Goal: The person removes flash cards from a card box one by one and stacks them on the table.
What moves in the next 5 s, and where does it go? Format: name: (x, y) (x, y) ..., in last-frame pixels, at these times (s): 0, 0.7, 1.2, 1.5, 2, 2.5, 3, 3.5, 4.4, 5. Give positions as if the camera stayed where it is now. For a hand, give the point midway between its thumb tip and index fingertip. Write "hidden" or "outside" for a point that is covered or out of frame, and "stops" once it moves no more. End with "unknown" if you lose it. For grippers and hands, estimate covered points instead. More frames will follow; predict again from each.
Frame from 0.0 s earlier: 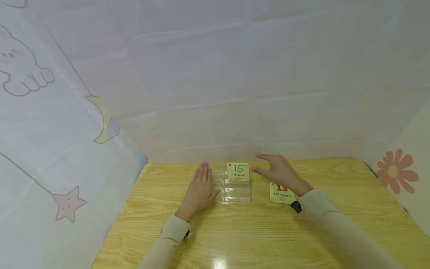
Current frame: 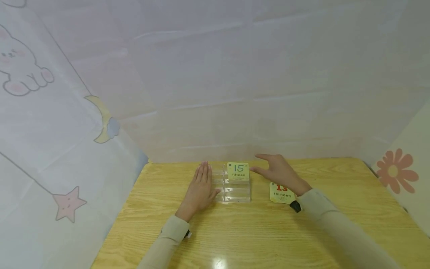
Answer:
right hand: (257, 163) (244, 168) (242, 170) (243, 171) (245, 171) (245, 171) (246, 170) (246, 170) (247, 164) (251, 161)

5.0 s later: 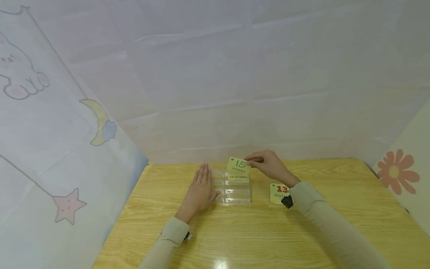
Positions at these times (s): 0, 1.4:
yellow flash card with green 15: (239, 167) (252, 172)
right hand: (250, 162) (263, 164)

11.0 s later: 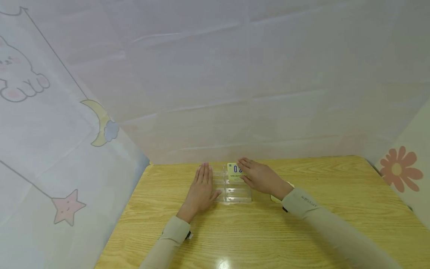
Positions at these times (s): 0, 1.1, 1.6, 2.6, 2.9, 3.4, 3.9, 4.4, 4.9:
yellow flash card with blue 17: (238, 172) (238, 172) (237, 173) (239, 175) (238, 175) (238, 176) (239, 175) (239, 170) (245, 166)
right hand: (244, 171) (244, 172) (243, 172) (244, 171) (243, 171) (243, 172) (243, 170) (245, 164) (254, 159)

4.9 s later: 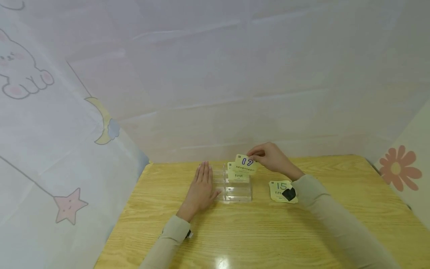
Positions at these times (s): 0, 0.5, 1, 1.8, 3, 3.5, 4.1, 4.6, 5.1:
yellow flash card with blue 17: (245, 165) (255, 169) (267, 174) (279, 182) (281, 188) (282, 190) stops
right hand: (254, 158) (263, 160) (274, 163) (285, 171) (287, 179) (286, 179) (286, 178) (283, 174) (277, 171)

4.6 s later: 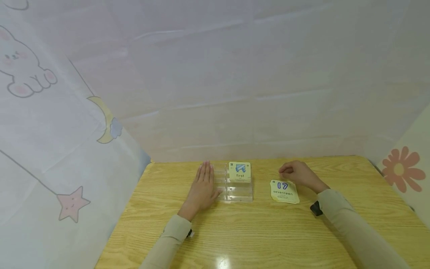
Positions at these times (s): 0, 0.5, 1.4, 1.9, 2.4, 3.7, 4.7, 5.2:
right hand: (285, 174) (279, 171) (264, 164) (256, 167) (251, 168) stops

